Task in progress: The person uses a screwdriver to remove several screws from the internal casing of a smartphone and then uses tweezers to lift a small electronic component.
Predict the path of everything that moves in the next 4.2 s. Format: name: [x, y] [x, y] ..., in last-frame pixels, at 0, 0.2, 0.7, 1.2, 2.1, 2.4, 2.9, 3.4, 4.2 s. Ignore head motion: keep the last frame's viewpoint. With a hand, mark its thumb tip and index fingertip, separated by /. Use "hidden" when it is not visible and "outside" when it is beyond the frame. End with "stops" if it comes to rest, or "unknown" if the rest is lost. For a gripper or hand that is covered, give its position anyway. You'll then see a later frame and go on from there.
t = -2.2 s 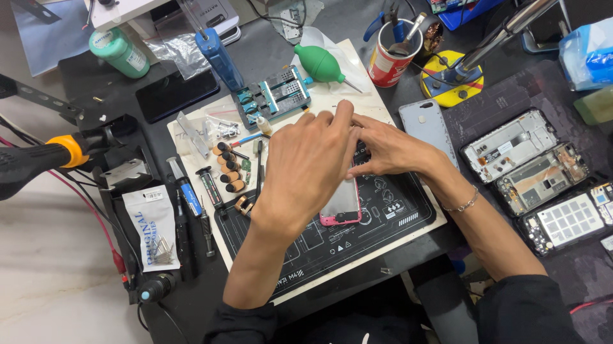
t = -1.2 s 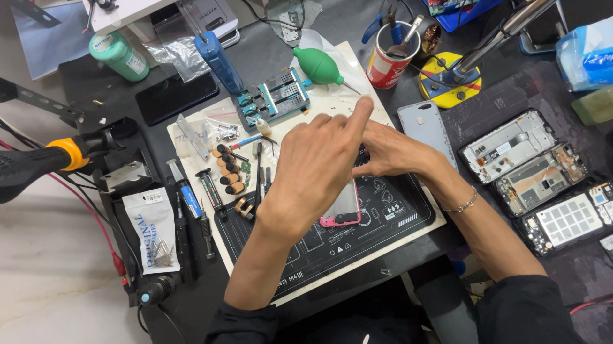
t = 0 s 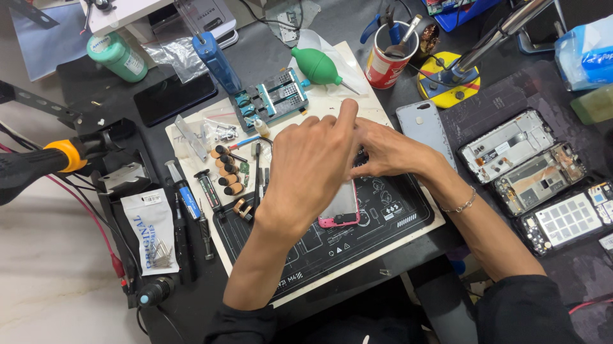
left hand: [347, 143]/[342, 123] [342, 158]/[347, 116] [344, 157]/[348, 112] [341, 148]/[346, 111] [342, 132]/[342, 107] [345, 128]/[337, 104] [340, 131]/[330, 107] [325, 119]/[316, 118] [342, 106]/[334, 103]
right hand: [348, 183]/[343, 151] [348, 179]/[337, 139] [348, 179]/[337, 138] [348, 179]/[334, 134] [347, 183]/[330, 132] [345, 184]/[337, 142] [352, 170]/[343, 131] [363, 143]/[361, 116] [363, 142]/[363, 118]

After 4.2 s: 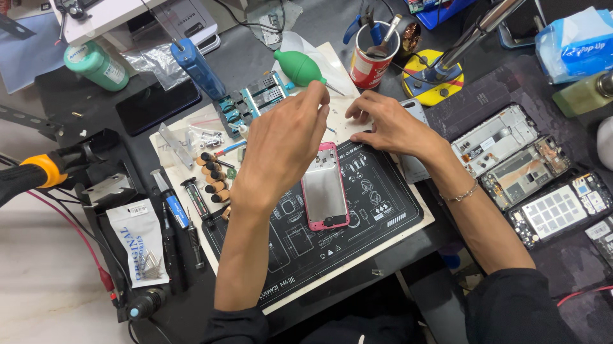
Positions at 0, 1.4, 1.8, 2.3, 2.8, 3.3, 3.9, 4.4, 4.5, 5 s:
pink smartphone with open back: [324, 186] [324, 186] [324, 186] [324, 186] [324, 186] [322, 185] [321, 186] [319, 184] [317, 183] [312, 181]
black precision screwdriver with blue collar: [312, 118] [309, 122] [308, 124] [306, 126] [306, 128] [300, 125] [274, 123] [273, 124] [272, 125] [277, 131]
left hand: [327, 107]/[319, 104] [316, 103]/[310, 98] [313, 107]/[308, 101] [312, 111]/[306, 100] [311, 110]/[305, 104] [305, 110]/[301, 101] [277, 101]/[271, 97] [274, 102]/[269, 97] [272, 103]/[268, 97] [275, 108]/[271, 101]
right hand: [353, 141]/[351, 117] [342, 142]/[342, 134] [341, 146]/[344, 136] [339, 149]/[340, 139] [339, 155]/[339, 145] [344, 170]/[338, 139] [358, 226]/[329, 142] [349, 226]/[334, 145] [348, 224]/[332, 144] [343, 223]/[323, 138]

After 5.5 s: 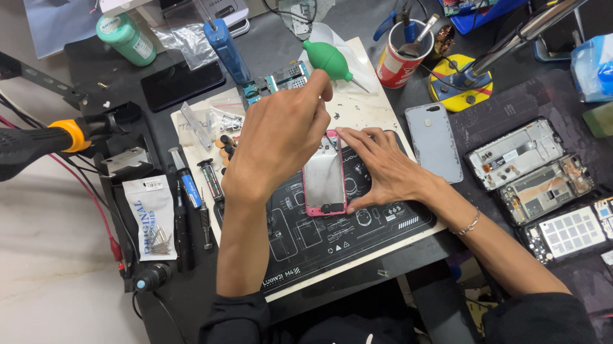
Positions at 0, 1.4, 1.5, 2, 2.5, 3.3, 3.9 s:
left hand: [322, 102]/[321, 92] [345, 117]/[339, 98] [351, 100]/[337, 98] [343, 116]/[349, 96] [349, 121]/[349, 102] [349, 121]/[349, 103] [350, 128]/[350, 103]
right hand: [350, 216]/[339, 130] [338, 185]/[343, 134] [338, 186]/[343, 135] [338, 187]/[346, 134] [339, 186]/[348, 135] stops

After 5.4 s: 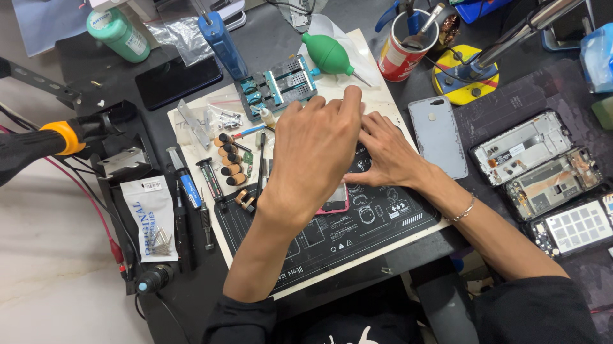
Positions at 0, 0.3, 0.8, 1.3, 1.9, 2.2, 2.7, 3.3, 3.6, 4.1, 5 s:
left hand: [353, 118]/[348, 112] [359, 118]/[349, 107] [349, 129]/[354, 105] [353, 127]/[361, 94] [348, 114]/[350, 91] [340, 104]/[338, 88] [344, 105]/[342, 89] [342, 119]/[340, 89] [347, 116]/[352, 92] [350, 111]/[344, 87] [352, 118]/[352, 99]

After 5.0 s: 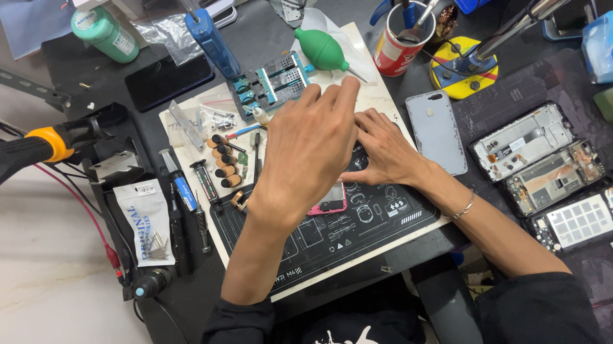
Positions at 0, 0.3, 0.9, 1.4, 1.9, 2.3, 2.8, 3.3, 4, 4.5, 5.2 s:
black precision screwdriver with blue collar: hidden hidden hidden hidden [324, 106] [334, 102] [329, 103] [323, 108] [323, 107] [309, 99] [283, 112]
left hand: [345, 117]/[345, 97] [342, 122]/[353, 90] [340, 122]/[356, 76] [338, 109]/[344, 75] [328, 84]/[326, 75] [341, 89]/[336, 83] [332, 87]/[328, 80] [325, 84]/[321, 81] [325, 83]/[321, 79] [288, 69]/[292, 70] [276, 95]/[280, 82]
right hand: [338, 182]/[344, 127] [339, 181]/[344, 123] [339, 180]/[345, 123] [337, 181]/[343, 124] [377, 117]/[372, 104] [384, 117]/[371, 107] [365, 124]/[359, 110] [348, 139]/[346, 127] [348, 137]/[348, 128] [361, 124]/[359, 121] [347, 147]/[344, 124]

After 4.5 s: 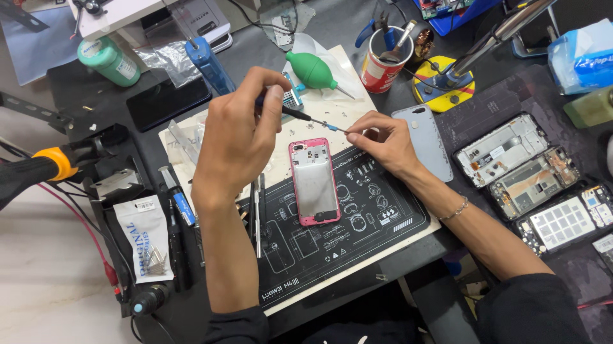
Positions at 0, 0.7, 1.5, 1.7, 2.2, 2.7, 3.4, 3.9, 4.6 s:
black precision screwdriver with blue collar: [300, 115] [276, 128] [272, 136] [273, 136] [285, 138] hidden hidden hidden hidden
left hand: [280, 89]/[284, 89] [269, 112]/[273, 101] [273, 111]/[270, 108] [273, 112]/[269, 107] [284, 116]/[277, 118] [279, 122]/[267, 123] [290, 124]/[281, 103] [293, 120]/[280, 121] [301, 124]/[289, 112]
right hand: [351, 138]/[349, 135] [339, 160]/[335, 138] [326, 186]/[320, 147] stops

